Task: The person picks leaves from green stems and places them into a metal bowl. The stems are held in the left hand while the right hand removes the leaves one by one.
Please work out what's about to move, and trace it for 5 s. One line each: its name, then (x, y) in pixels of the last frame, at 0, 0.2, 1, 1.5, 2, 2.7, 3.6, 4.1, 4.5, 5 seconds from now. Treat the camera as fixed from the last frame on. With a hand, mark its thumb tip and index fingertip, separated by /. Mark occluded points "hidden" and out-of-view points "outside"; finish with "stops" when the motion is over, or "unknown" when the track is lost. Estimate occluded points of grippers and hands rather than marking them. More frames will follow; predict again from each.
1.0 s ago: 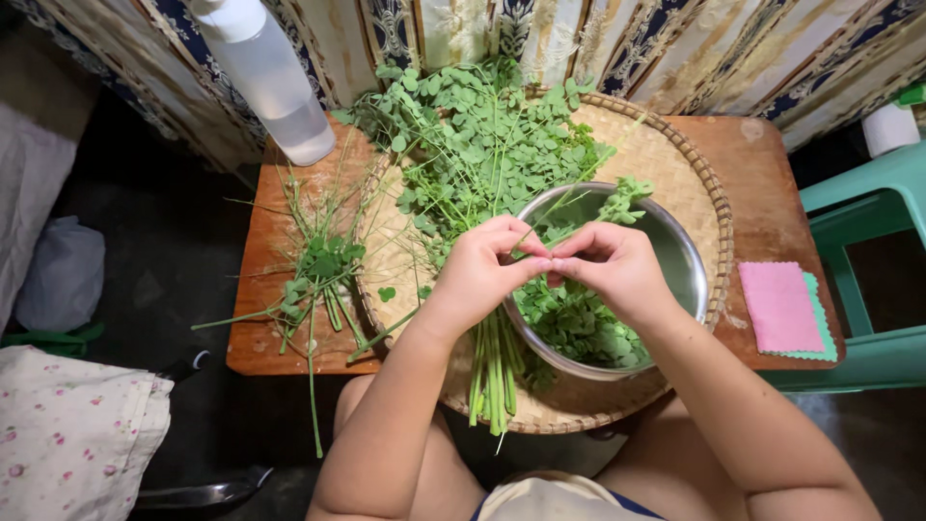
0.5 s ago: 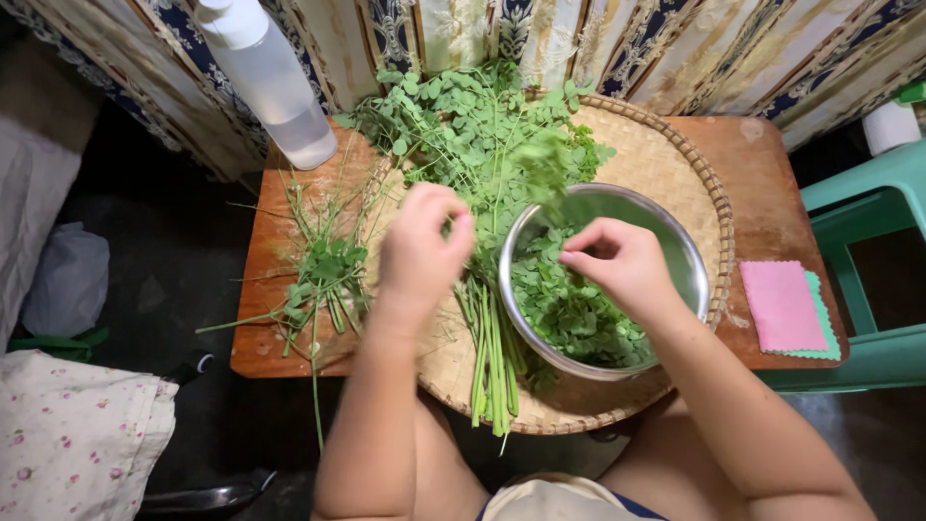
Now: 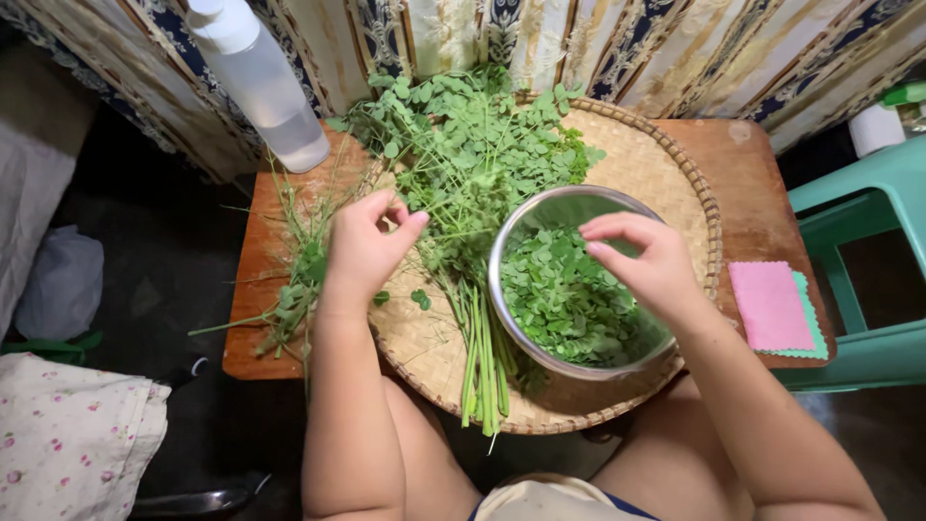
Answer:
branched green moringa stem: (434, 232) (456, 262) (458, 270) (495, 249) (451, 236) (482, 249) (303, 251) (325, 233) stops
left hand: (420, 220)/(405, 227) (458, 236)/(457, 228) (453, 239)/(454, 236) (509, 262)/(507, 253) (446, 238)/(444, 230) (479, 250)/(476, 245) (388, 212)/(370, 189) (583, 277)/(577, 239) (551, 244)/(570, 235) (577, 275)/(585, 247)
right hand: (592, 250)/(587, 237) (555, 243)/(551, 215) (581, 288)/(579, 242) (566, 265)/(555, 255) (611, 296)/(601, 276) (576, 274)/(575, 267) (587, 285)/(580, 276) (585, 271)/(576, 246) (611, 255)/(596, 242) (594, 264)/(588, 263)

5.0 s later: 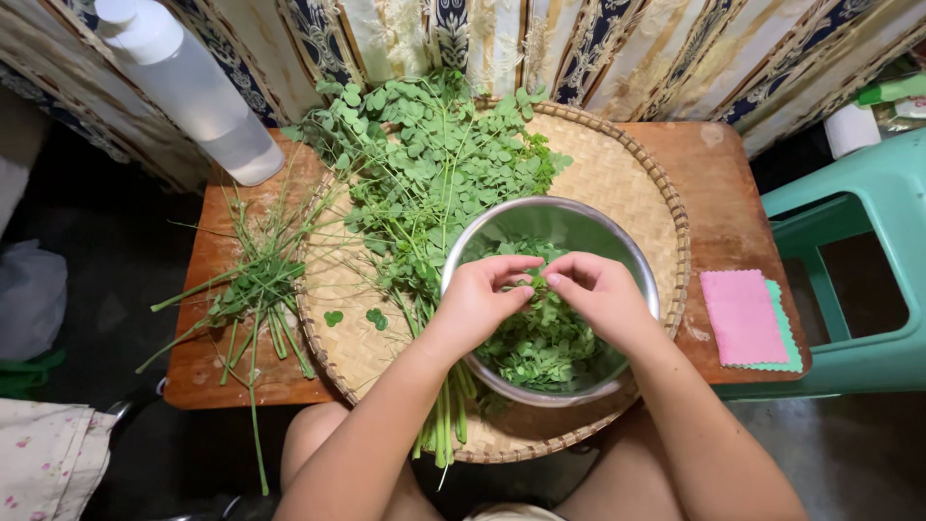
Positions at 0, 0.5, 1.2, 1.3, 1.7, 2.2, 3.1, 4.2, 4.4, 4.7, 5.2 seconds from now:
left hand: (532, 293)/(541, 263) (533, 291)/(532, 284) (534, 289)/(528, 285) (517, 283)/(512, 284) (495, 281)/(499, 268) (530, 282)/(534, 260) (524, 289)/(520, 281) (530, 300)/(529, 290) (523, 306)/(516, 276) (526, 294)/(521, 289) (465, 267)/(471, 258)
right hand: (551, 280)/(546, 278) (551, 282)/(549, 283) (554, 279)/(553, 278) (559, 274)/(556, 274) (553, 278)/(533, 271) (560, 282)/(551, 252) (563, 280)/(564, 278) (542, 294)/(543, 287) (553, 285)/(554, 280) (537, 300)/(537, 294) (535, 325)/(535, 318)

